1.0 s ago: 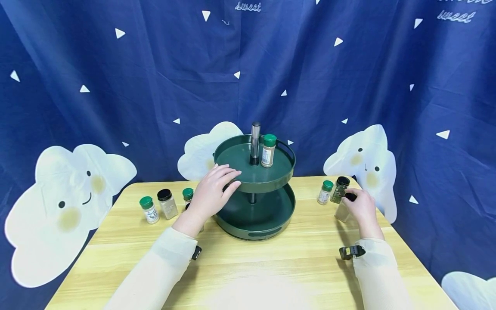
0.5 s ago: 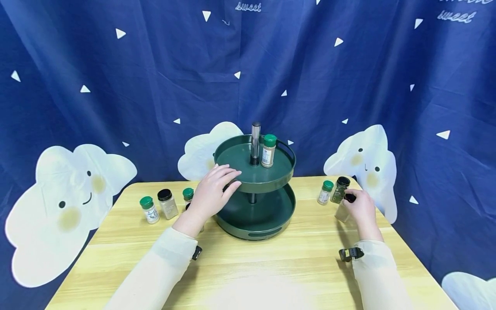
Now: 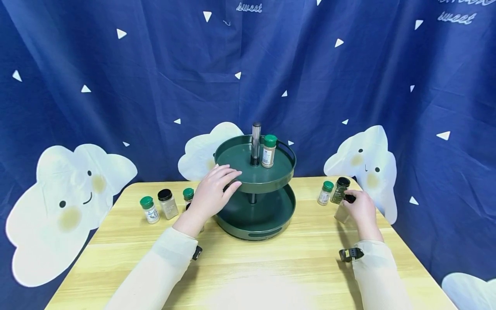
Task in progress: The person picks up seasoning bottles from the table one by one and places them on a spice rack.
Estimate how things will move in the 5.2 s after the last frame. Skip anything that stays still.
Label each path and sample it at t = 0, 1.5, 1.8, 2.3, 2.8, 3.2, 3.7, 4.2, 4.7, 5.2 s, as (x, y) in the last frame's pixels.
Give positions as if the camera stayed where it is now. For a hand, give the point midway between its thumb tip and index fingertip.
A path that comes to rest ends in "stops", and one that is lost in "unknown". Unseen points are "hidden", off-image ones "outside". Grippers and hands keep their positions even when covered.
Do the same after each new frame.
black-lidded jar of brown powder: (344, 208) (340, 210) (338, 210) (336, 207) (335, 202) (333, 200) (331, 194) (330, 186) (327, 181) (326, 172)
right hand: (345, 197) (340, 199) (338, 198) (336, 195) (335, 190) (334, 188) (331, 181) (330, 172) (327, 166) (326, 158)

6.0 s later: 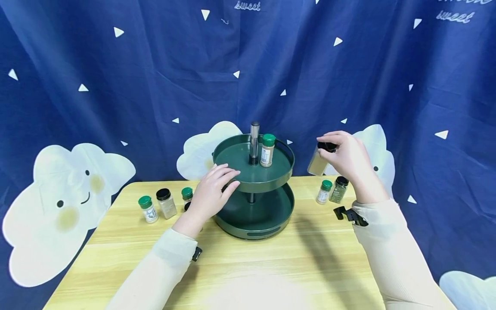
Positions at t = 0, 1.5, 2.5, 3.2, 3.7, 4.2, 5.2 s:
black-lidded jar of brown powder: (320, 159) (293, 146) (285, 148) stops
right hand: (319, 144) (290, 131) (281, 136) (279, 138) stops

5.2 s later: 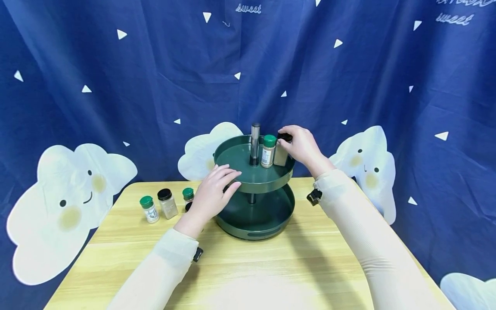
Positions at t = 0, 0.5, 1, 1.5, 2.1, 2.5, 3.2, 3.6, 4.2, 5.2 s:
right hand: (278, 136) (280, 134) (284, 135) (287, 137) (292, 141) (295, 145) (300, 153) (304, 159) (311, 165) (323, 176)

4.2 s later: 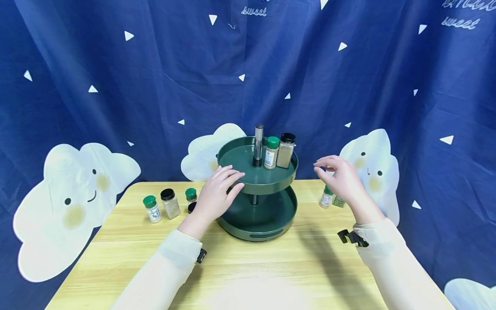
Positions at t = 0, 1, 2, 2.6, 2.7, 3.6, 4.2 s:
right hand: (314, 167) (327, 178) (337, 179) (341, 180) stops

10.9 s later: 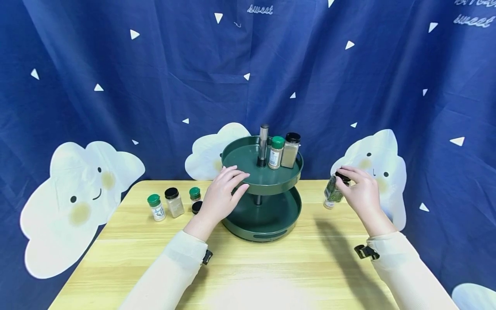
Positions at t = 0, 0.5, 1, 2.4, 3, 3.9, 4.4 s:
black-lidded jar of green herbs: (336, 188) (331, 183) (326, 177) (307, 162) (299, 159) (284, 158) (279, 161)
right hand: (339, 173) (333, 169) (328, 162) (307, 144) (299, 140) (284, 140) (278, 144)

